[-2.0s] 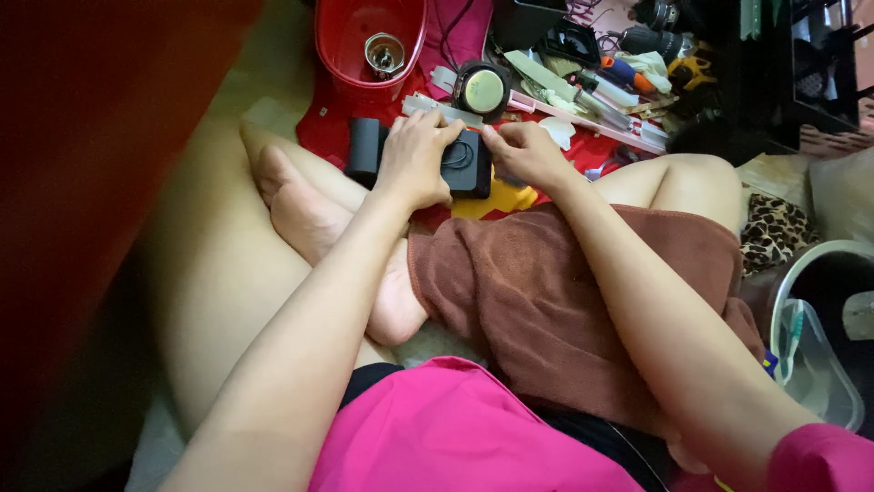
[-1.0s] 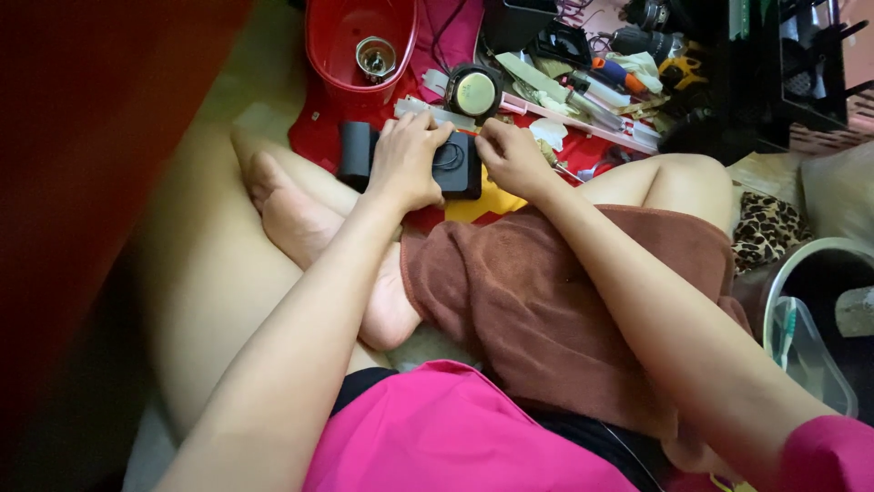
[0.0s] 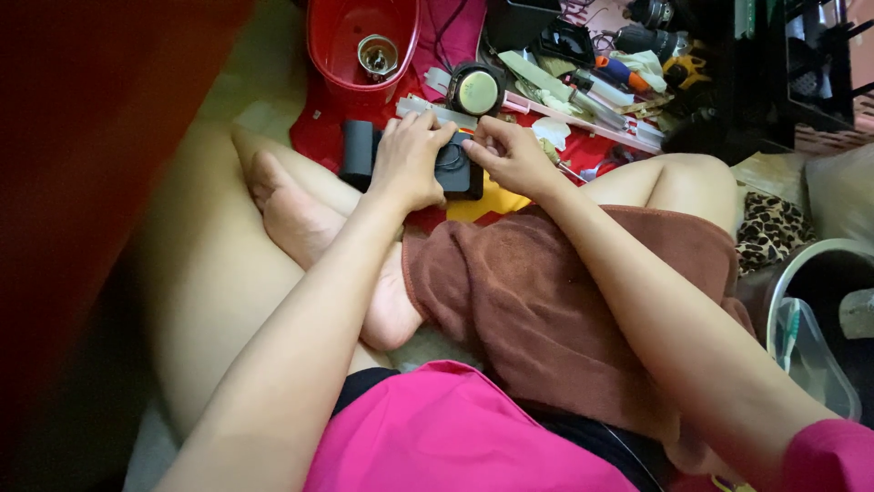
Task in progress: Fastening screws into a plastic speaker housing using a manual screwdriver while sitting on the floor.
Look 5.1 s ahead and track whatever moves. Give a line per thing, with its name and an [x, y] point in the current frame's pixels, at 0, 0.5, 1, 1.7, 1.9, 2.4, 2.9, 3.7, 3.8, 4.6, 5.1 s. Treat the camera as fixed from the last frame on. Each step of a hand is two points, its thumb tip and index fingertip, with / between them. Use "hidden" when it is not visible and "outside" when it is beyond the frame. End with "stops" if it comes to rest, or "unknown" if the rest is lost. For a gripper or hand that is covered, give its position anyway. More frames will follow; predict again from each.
right hand: [472, 145]/[480, 149] [475, 141]/[485, 152] [479, 134]/[481, 143] [478, 132]/[482, 142] [479, 132]/[483, 142] [480, 133]/[487, 140] [492, 115]/[487, 132] [478, 141]/[490, 135] [477, 143]/[486, 136] stops

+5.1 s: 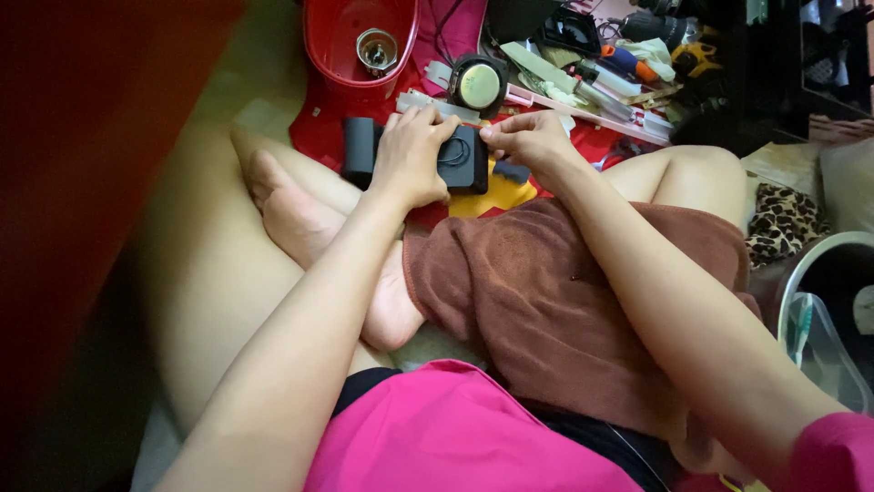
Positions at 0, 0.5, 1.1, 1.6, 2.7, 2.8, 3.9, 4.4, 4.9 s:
right hand: [481, 135]/[488, 135] [482, 137]/[494, 140] [483, 135]/[490, 137] [480, 135]/[489, 137] [485, 139]/[489, 139] [485, 140]/[489, 141] [591, 294]/[590, 273] [590, 277]/[589, 254] [608, 264]/[600, 255]

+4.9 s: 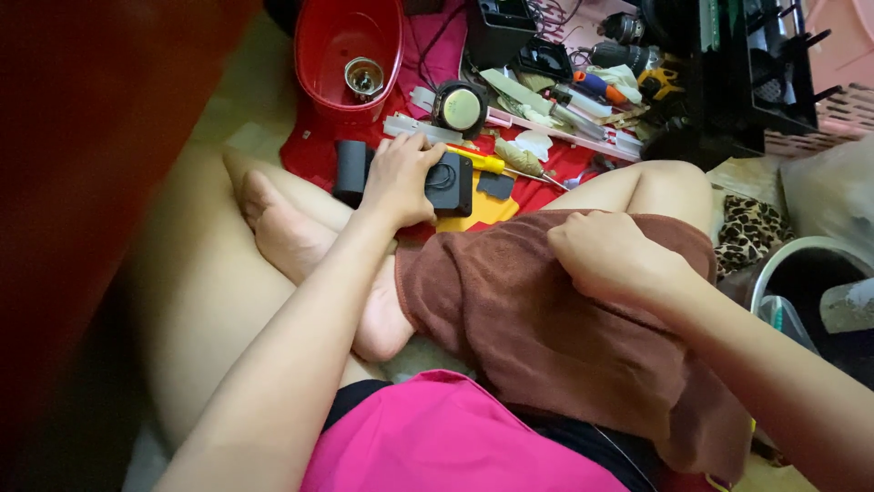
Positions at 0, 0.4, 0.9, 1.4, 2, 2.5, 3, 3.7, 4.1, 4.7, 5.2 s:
yellow and red screwdriver: [492, 164] [492, 164] [492, 164] [492, 164] [492, 164] [492, 164] [492, 164] [492, 164] [491, 158] [491, 159] [488, 133]
left hand: [431, 223]/[443, 151] [429, 223]/[441, 149] [431, 221]/[441, 145] [429, 213]/[438, 141] [425, 184]/[432, 132] [424, 185]/[429, 123] [424, 190]/[430, 124] [426, 196]/[432, 131] [426, 215]/[440, 151] [424, 218]/[438, 156] [422, 221]/[429, 169]
right hand: [583, 267]/[575, 259] [605, 245]/[590, 253] [541, 204]/[530, 190] [492, 157]/[495, 145] [479, 161]/[480, 162] [477, 173]/[481, 174] [473, 174]/[481, 168] [471, 172]/[477, 165] [493, 174]/[502, 153] [494, 172]/[498, 155] [493, 149]/[501, 127]

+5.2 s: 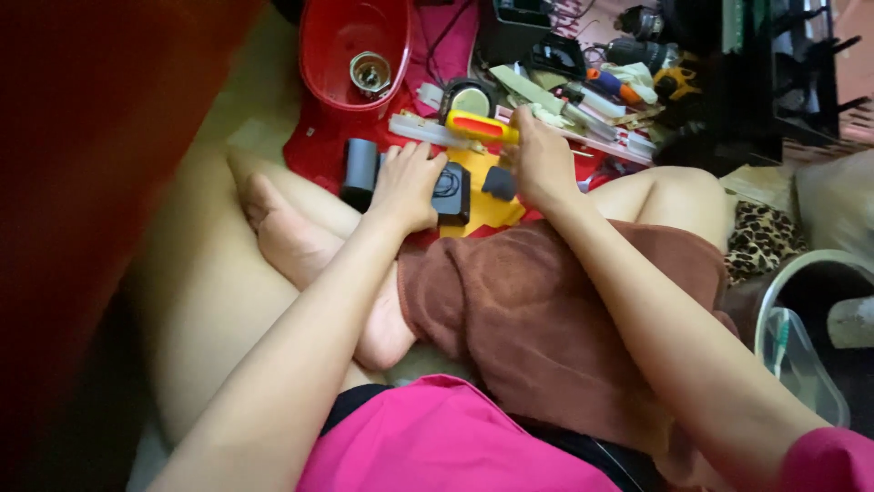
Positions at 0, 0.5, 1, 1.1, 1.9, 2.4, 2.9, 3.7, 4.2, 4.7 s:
black plastic speaker housing: [407, 184] [468, 185] stops
yellow and red screwdriver: [500, 133] [565, 117] [625, 124] [620, 121] [664, 112] [647, 129] [648, 137] [602, 126] [597, 99] [601, 106]
left hand: [429, 220]/[438, 168] [502, 169]/[487, 158] [472, 110]/[466, 87] [464, 90]/[457, 72] [526, 128]/[517, 121] [490, 86]/[485, 69] [514, 94]/[507, 56] [609, 119]/[576, 109] [536, 97]/[490, 77] [552, 104]/[508, 76]
right hand: [504, 149]/[513, 126] [553, 131]/[574, 113] [608, 139]/[625, 131] [599, 131]/[615, 126] [636, 116]/[647, 106] [611, 136]/[625, 123] [612, 148]/[624, 135] [584, 148]/[601, 119] [567, 120]/[583, 93] [573, 125]/[589, 107]

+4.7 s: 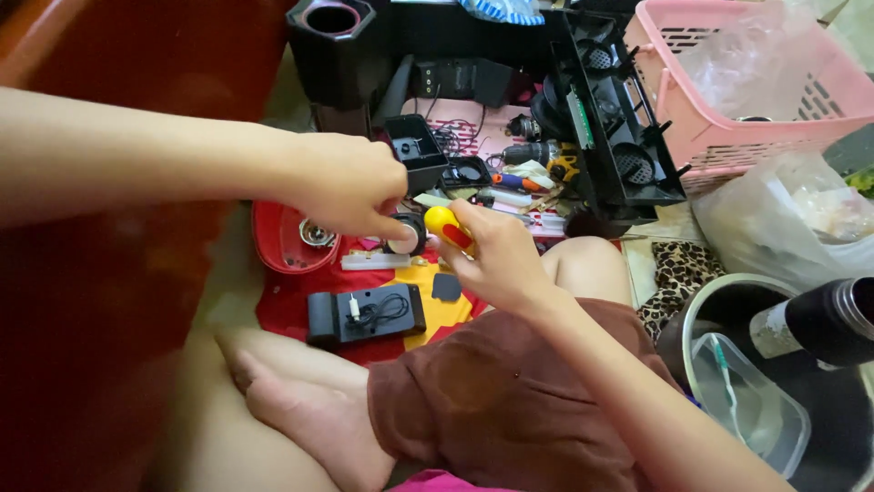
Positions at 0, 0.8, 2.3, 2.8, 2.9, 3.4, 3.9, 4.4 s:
black plastic speaker housing: [366, 314] [366, 314] [341, 311] stops
yellow and red screwdriver: [451, 230] [446, 241] [415, 249] [416, 250] [416, 251] [416, 247] [429, 249] [434, 253]
left hand: [404, 244]/[368, 225] [453, 239]/[440, 231] [391, 338]/[371, 273] [402, 334]/[371, 278] [400, 308]/[374, 281] [395, 284]/[396, 278] [395, 283]/[396, 282] [396, 298]/[381, 277]
right hand: [437, 245]/[446, 227] [419, 256]/[429, 222] [398, 246]/[415, 234] [401, 245]/[418, 235] [401, 245]/[418, 234] [405, 239]/[421, 234] [424, 237]/[436, 235] [435, 239]/[448, 232]

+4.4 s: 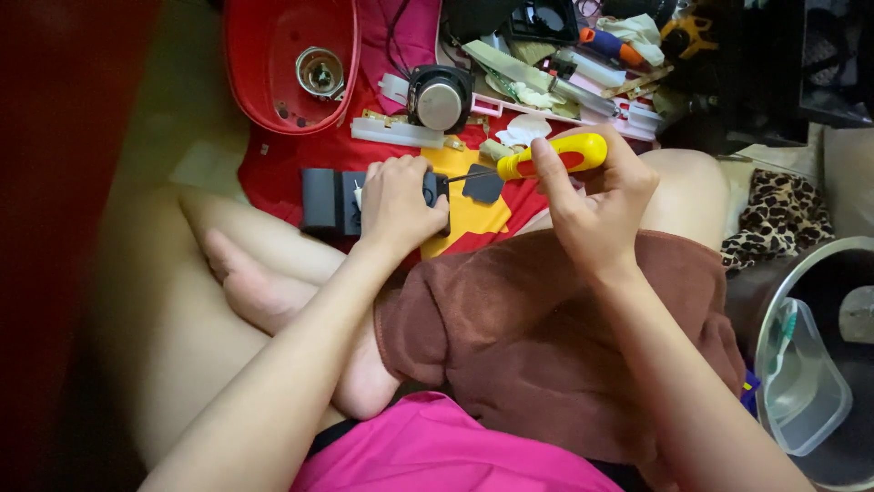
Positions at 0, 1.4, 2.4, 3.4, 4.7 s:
black plastic speaker housing: [374, 204] [377, 195] [387, 186] stops
yellow and red screwdriver: [533, 161] [484, 116] [501, 130] [499, 133] [489, 136]
left hand: [445, 201]/[429, 173] [432, 196]/[423, 165] [495, 162]/[485, 152] [481, 155]/[487, 149] [513, 158]/[493, 149]
right hand: [541, 142]/[558, 136] [459, 131]/[503, 109] [487, 122]/[533, 123] [501, 145]/[525, 113] [475, 120]/[521, 129]

